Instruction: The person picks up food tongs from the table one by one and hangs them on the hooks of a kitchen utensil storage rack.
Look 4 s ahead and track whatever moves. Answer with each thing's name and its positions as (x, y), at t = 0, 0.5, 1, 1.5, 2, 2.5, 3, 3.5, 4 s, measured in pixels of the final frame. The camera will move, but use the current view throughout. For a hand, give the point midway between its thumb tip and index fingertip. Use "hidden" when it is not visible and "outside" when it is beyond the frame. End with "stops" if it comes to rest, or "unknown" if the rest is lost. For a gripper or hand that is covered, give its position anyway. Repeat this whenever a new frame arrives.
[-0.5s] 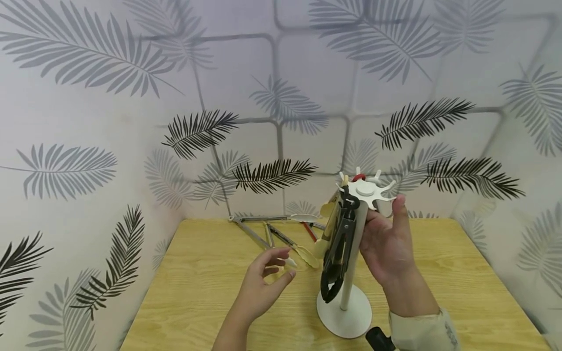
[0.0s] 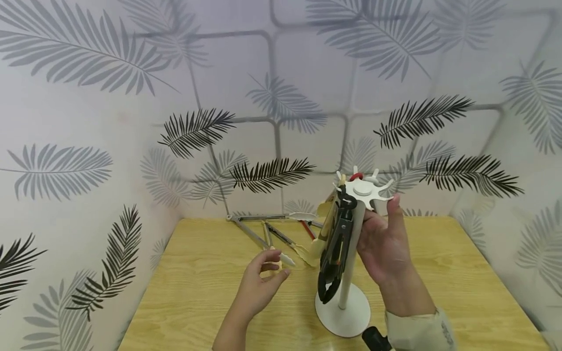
cream-tipped steel tongs: (278, 242) (278, 242) (278, 242) (283, 243) (283, 242) (282, 242) (288, 248) (285, 251) (284, 265)
left hand: (287, 254) (277, 249) (277, 248) (281, 246) (280, 244) (280, 244) (280, 245) (273, 248) (271, 256)

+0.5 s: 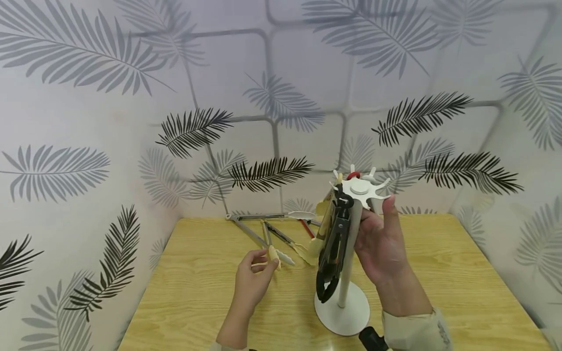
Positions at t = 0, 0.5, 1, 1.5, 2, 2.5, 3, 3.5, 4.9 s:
cream-tipped steel tongs: (278, 243) (278, 243) (281, 242) (281, 241) (281, 241) (286, 247) (284, 250) (283, 264) (286, 262)
left hand: (276, 249) (276, 247) (279, 245) (279, 243) (279, 244) (279, 244) (272, 248) (270, 255) (294, 260)

